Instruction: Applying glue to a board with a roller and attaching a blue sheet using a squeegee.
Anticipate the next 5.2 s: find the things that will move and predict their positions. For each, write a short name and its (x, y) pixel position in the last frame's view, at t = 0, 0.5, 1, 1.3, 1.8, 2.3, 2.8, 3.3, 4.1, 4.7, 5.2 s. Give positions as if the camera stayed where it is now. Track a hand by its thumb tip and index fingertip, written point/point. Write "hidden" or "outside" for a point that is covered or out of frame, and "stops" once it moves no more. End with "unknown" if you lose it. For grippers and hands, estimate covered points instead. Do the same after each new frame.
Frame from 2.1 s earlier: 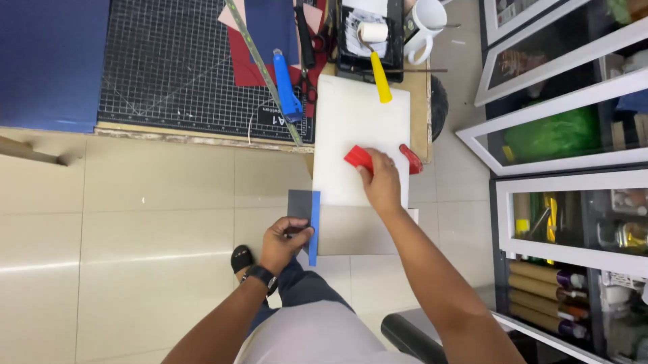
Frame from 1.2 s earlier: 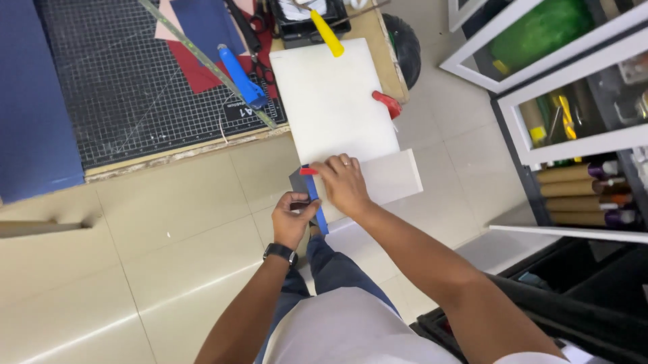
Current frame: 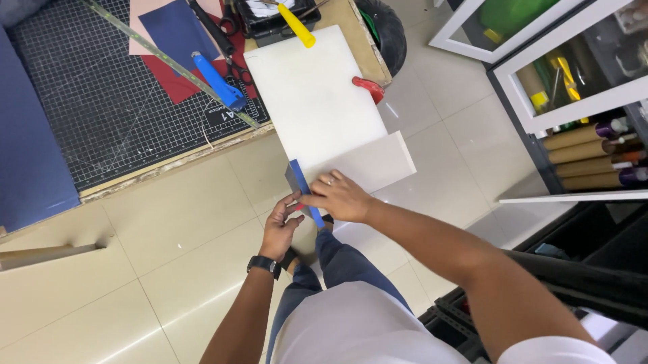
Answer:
red plastic squeegee: (301, 206) (316, 225) (322, 226) (299, 178) (295, 168) (306, 183) (303, 180) (312, 198) (316, 211) (325, 205) (327, 208)
right hand: (312, 200)/(303, 200) (324, 218)/(317, 219) (330, 216)/(327, 218) (312, 179)/(301, 173) (307, 170)/(299, 164) (320, 185)/(299, 174) (318, 181)/(296, 169) (326, 198)/(304, 189) (329, 205)/(310, 205) (324, 208)/(308, 212) (329, 210)/(315, 216)

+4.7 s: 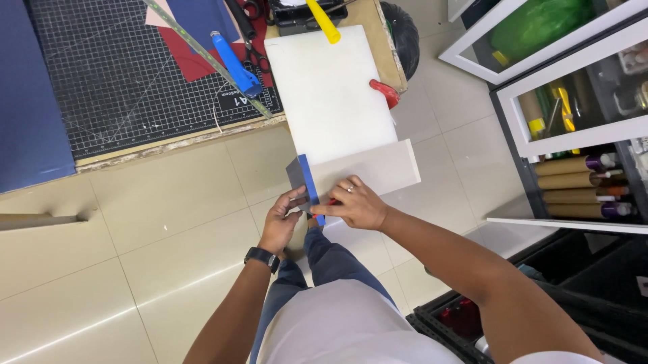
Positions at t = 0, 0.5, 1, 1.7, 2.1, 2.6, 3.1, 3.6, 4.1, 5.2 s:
red plastic squeegee: (330, 204) (332, 207) (309, 179) (299, 165) (302, 167) (307, 173) (329, 210) (333, 210) (333, 208) (319, 183)
left hand: (296, 215)/(304, 186) (297, 215)/(305, 186) (297, 214)/(304, 187) (310, 198)/(303, 187) (310, 202)/(303, 191) (300, 208)/(304, 187) stops
right hand: (329, 207)/(313, 209) (334, 210)/(319, 214) (323, 183)/(310, 175) (312, 162)/(297, 156) (312, 166)/(297, 159) (323, 177)/(304, 165) (339, 209)/(321, 209) (336, 212)/(317, 215) (333, 210)/(315, 215) (330, 182)/(311, 173)

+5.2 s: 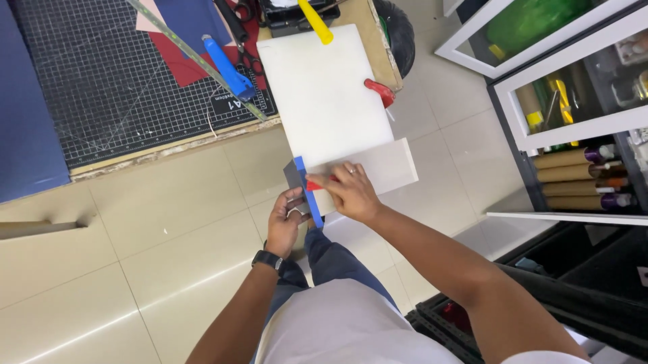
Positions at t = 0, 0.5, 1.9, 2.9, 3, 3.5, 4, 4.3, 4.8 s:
red plastic squeegee: (316, 185) (316, 189) (305, 177) (318, 117) stops
yellow-handled glue roller: (311, 14) (311, 14) (311, 14) outside outside outside outside outside outside
left hand: (297, 215)/(301, 187) (296, 217)/(299, 189) (298, 215)/(302, 189) (306, 198)/(301, 184) (307, 201)/(302, 189) stops
right hand: (327, 184)/(308, 175) (329, 190)/(310, 181) (321, 175)/(300, 170) outside outside outside outside outside outside

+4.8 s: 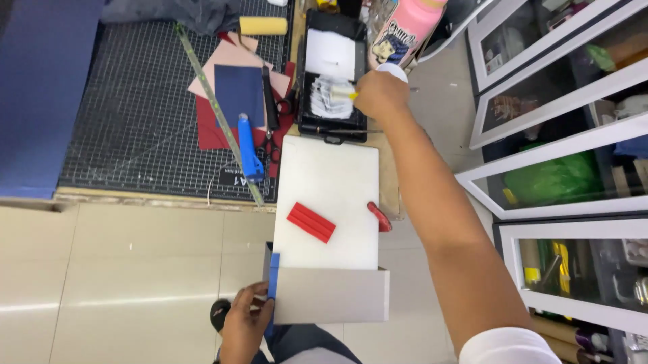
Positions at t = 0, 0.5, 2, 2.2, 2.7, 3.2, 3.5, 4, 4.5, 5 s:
yellow-handled glue roller: (348, 95) (400, 200) (347, 323) (322, 350) (301, 324) (275, 356) (275, 349) (267, 357) (264, 360) (266, 351)
right hand: (370, 100)/(361, 100) (410, 232)/(410, 203) (349, 349)/(352, 326) outside/(328, 354) (304, 346)/(310, 319) outside/(285, 353) outside/(285, 348) outside/(280, 354) outside/(279, 356) outside/(279, 347)

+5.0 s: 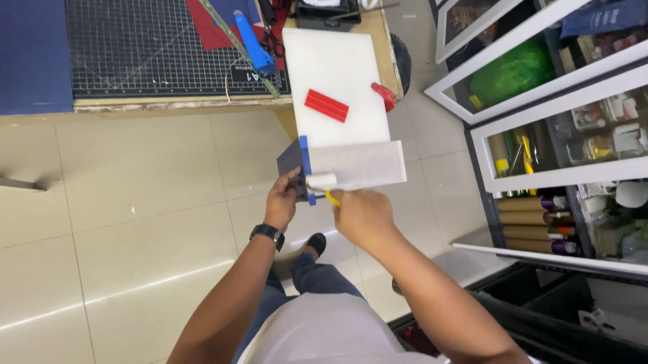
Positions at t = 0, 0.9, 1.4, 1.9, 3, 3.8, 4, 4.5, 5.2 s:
yellow-handled glue roller: (327, 192) (324, 186) (322, 173) (321, 172) (348, 202) (348, 183) (407, 178) (431, 175) (449, 167)
left hand: (296, 191)/(302, 168) (297, 192)/(302, 168) (296, 194)/(301, 167) (296, 195)/(301, 167) (293, 197)/(297, 170) (329, 203)/(294, 168) (331, 196)/(293, 165) (333, 196)/(292, 165) (337, 195)/(293, 164)
right hand: (338, 207)/(332, 198) (335, 202)/(330, 194) (334, 188)/(329, 179) (332, 188)/(327, 182) (363, 216)/(355, 206) (370, 187)/(365, 187) (428, 183)/(419, 179) (448, 178)/(435, 175) (472, 171)/(463, 169)

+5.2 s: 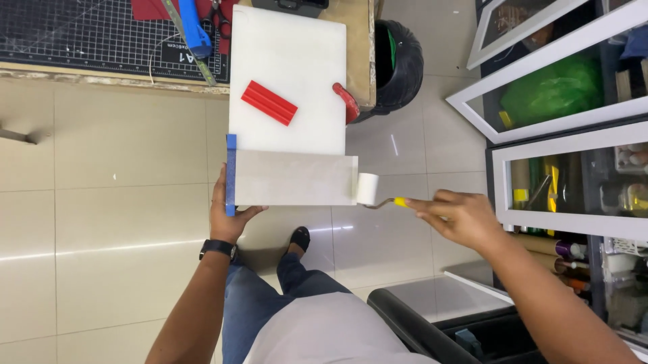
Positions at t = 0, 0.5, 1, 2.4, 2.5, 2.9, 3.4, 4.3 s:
yellow-handled glue roller: (394, 200) (365, 185) (331, 175) (365, 169) (337, 168) (343, 167) (302, 173) (415, 202)
right hand: (419, 211)/(409, 207) (388, 195)/(375, 188) (355, 184)/(341, 178) (388, 178)/(376, 170) (360, 178)/(347, 170) (368, 176)/(353, 168) (329, 184)/(314, 180) (434, 220)/(425, 208)

